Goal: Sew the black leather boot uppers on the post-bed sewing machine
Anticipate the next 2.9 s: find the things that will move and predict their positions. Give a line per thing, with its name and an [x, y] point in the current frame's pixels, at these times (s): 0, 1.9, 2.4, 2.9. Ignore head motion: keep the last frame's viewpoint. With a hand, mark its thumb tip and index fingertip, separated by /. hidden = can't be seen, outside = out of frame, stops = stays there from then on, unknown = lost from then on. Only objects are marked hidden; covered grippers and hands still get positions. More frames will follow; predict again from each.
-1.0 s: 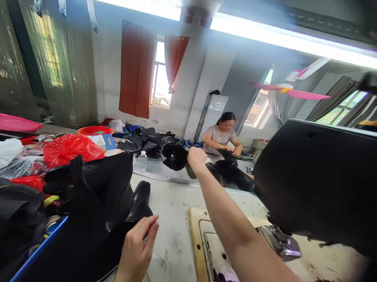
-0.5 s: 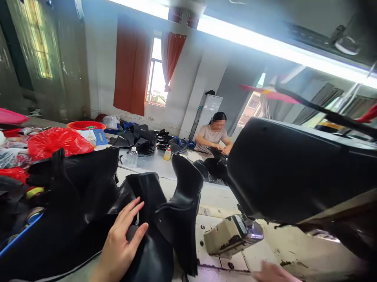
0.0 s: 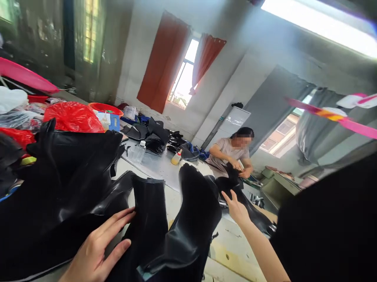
black leather boot upper: [190, 223] [149, 235] [163, 266] [163, 266]
left hand: [127, 237]/[136, 213] [156, 198]/[159, 171] outside outside
right hand: [225, 199]/[222, 195] outside unknown

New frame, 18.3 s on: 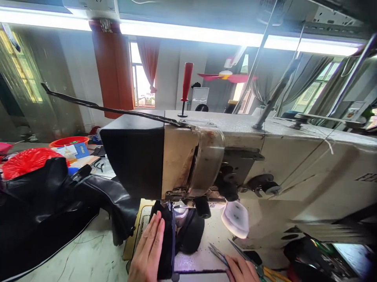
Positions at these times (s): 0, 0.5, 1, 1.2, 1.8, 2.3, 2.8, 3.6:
blue thread snips: [205, 239] [194, 226] [190, 222] [190, 222] [191, 222] [189, 224] [187, 219] [181, 216]
left hand: [157, 251]/[165, 222] [158, 240]/[169, 226] [158, 243]/[175, 235] [159, 243]/[175, 236] [158, 242]/[175, 239] [157, 245]/[173, 242] [159, 247]/[173, 243] [161, 239]/[174, 240]

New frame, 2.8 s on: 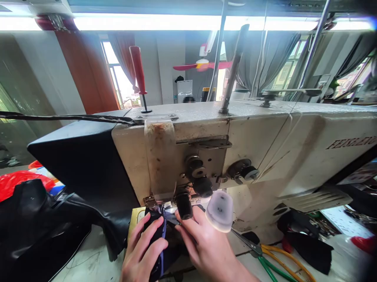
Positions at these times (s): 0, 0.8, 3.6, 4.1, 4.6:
black leather boot upper: [160, 244] [163, 242] [162, 235] stops
left hand: [153, 254]/[166, 246] [153, 246]/[167, 243] [157, 250]/[165, 234] [152, 237]/[167, 228] [151, 236]/[166, 223]

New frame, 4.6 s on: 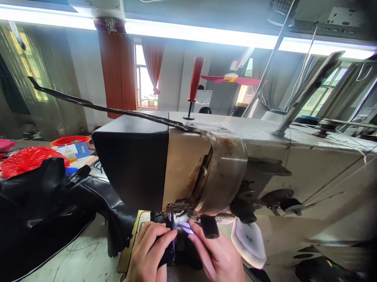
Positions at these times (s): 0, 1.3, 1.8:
black leather boot upper: [174, 247] [173, 243] [170, 239]
blue thread snips: [186, 228] [224, 252] [190, 254]
left hand: [158, 243]/[176, 234] [148, 244]/[157, 249] [152, 250]/[161, 248]
right hand: [196, 239]/[191, 226] [209, 239]/[212, 228] [168, 239]/[174, 260]

